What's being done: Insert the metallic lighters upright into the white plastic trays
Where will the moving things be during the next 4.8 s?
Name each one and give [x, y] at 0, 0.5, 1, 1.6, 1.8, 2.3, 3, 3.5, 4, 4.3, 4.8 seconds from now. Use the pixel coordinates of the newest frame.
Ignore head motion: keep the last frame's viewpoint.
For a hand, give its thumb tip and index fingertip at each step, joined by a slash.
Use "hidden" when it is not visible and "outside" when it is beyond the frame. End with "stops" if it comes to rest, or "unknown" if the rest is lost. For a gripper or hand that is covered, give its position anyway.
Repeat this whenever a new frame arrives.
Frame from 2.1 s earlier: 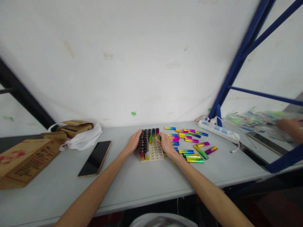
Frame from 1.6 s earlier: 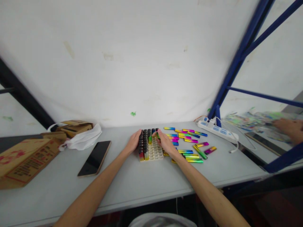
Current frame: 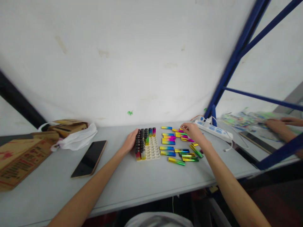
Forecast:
green-gold metallic lighter: [180, 134] [180, 133] [176, 125] [161, 133] [161, 135] [159, 135] [159, 136] [160, 136] [153, 138] [150, 140] [149, 140]
right hand: [182, 128]/[180, 129] [185, 135]/[184, 135] [180, 121]/[177, 120] [162, 124]/[159, 136] [160, 125]/[161, 138] [154, 133]/[158, 142] [154, 135]/[158, 142] [155, 135]/[158, 141] [150, 140]/[154, 145] [149, 143]/[150, 145] [148, 143]/[150, 144]

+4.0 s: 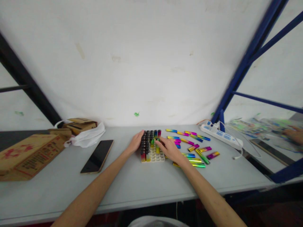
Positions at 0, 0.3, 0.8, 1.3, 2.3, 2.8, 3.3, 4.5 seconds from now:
green-gold metallic lighter: [159, 140] [155, 142] [154, 142] [153, 144] stops
green-gold metallic lighter: [175, 164] [175, 164] [175, 164] [175, 164] [180, 163] [170, 138] [163, 140] [158, 141]
right hand: [156, 142]/[159, 147] [154, 145]/[155, 147] [153, 145]/[155, 146] [151, 147]/[155, 148] [187, 165]/[184, 162] [173, 129]/[169, 133] [157, 138]/[162, 145] [156, 142]/[160, 148]

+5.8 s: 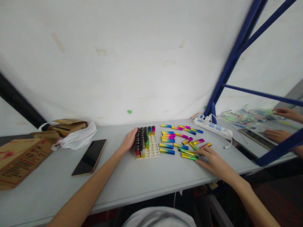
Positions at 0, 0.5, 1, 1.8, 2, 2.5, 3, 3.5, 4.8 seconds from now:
green-gold metallic lighter: [189, 156] [188, 157] [180, 141] [163, 136] [163, 136] [163, 136] [156, 136] [148, 146] [147, 147]
green-gold metallic lighter: [187, 152] [187, 152] [187, 152] [187, 152] [187, 152] [187, 152] [187, 152] [187, 152] [169, 136]
right hand: [197, 159]/[194, 154] [196, 159]/[194, 158] [180, 133]/[177, 133] [159, 135]/[162, 141] [158, 134]/[162, 141] [159, 135]/[161, 141] [153, 137]/[156, 142] [145, 149]/[151, 149] [165, 132]/[166, 135]

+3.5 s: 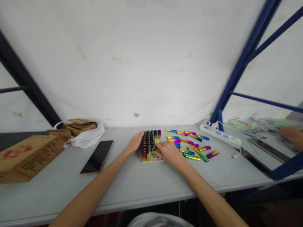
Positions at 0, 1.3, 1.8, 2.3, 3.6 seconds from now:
green-gold metallic lighter: [192, 157] [176, 141] [169, 140] [168, 142] [154, 152]
right hand: [151, 153]/[157, 152] [171, 137]/[172, 140] [168, 134]/[169, 144] [166, 134]/[168, 146] [150, 158]/[158, 156]

